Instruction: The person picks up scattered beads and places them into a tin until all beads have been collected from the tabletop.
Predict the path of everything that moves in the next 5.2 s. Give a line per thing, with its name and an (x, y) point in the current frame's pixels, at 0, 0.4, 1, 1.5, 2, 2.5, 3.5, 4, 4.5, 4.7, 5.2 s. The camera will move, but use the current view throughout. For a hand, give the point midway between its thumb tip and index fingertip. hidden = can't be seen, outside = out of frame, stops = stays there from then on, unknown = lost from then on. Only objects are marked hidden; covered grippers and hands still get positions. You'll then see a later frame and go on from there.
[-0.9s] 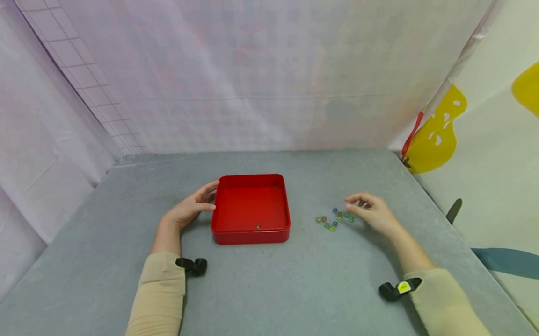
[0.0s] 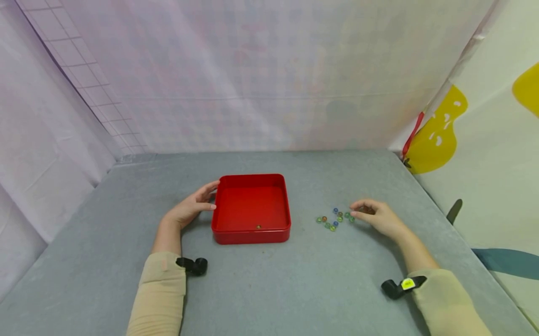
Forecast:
green glass bead: (352, 219) (352, 219) (352, 219) (352, 218) (352, 218) (352, 215) (350, 208) (347, 204) (341, 199) (335, 197) (323, 195)
right hand: (356, 210) (356, 213) (357, 216) (357, 218) (356, 217) (357, 214) (355, 207) (352, 204) (345, 199) (340, 197) (329, 195)

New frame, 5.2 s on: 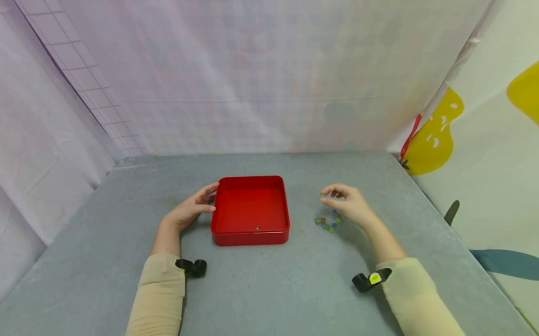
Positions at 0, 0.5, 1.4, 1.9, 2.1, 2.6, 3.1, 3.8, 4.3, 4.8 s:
green glass bead: (322, 196) (312, 194) (293, 199) (287, 201) (284, 202) (280, 204) (267, 225) stops
right hand: (327, 196) (316, 194) (297, 198) (292, 201) (290, 201) (287, 203) (287, 203) (287, 203) (293, 203) (300, 203)

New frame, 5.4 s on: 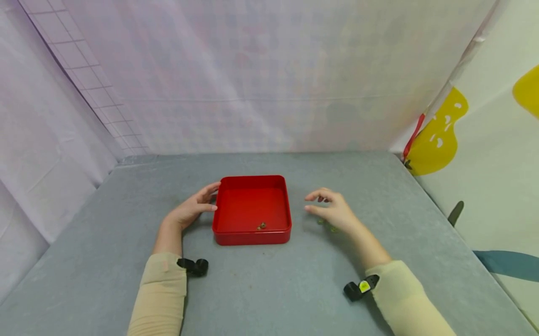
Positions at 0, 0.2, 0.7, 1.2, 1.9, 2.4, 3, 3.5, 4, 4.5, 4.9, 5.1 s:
right hand: (313, 203) (316, 203) (323, 202) (336, 202) (350, 204) (352, 208) (352, 212) stops

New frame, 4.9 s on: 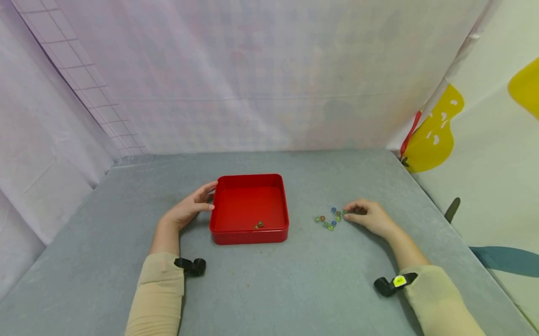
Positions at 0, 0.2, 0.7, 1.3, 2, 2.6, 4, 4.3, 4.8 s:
green glass bead: (344, 213) (345, 212) (344, 209) (342, 206) (336, 201) (322, 195) (290, 194) (284, 196) (281, 201)
right hand: (350, 212) (350, 211) (351, 209) (347, 206) (342, 202) (328, 195) (297, 194) (291, 195) (289, 200)

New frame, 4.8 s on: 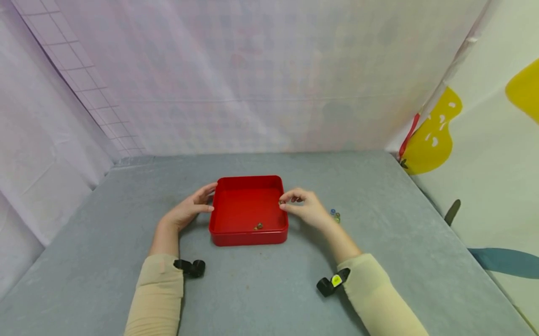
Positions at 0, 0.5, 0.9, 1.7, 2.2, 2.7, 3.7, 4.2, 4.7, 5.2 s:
green glass bead: (280, 203) (280, 203) (279, 203) (264, 227) stops
right hand: (289, 202) (287, 203) (286, 203) (287, 203) (288, 203) (293, 204) (315, 201) (324, 202) (332, 201) (338, 202)

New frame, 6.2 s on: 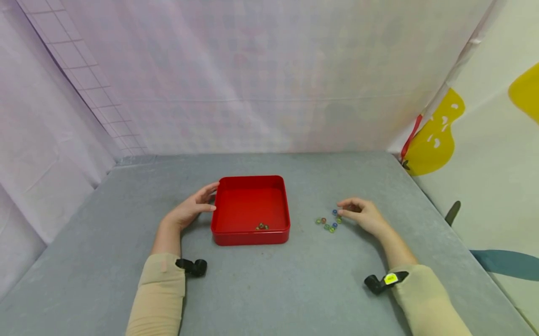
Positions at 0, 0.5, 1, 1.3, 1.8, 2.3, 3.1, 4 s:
olive glass bead: (339, 216) (339, 216) (339, 216) (339, 214) (339, 215) (338, 215) (338, 208) (334, 205)

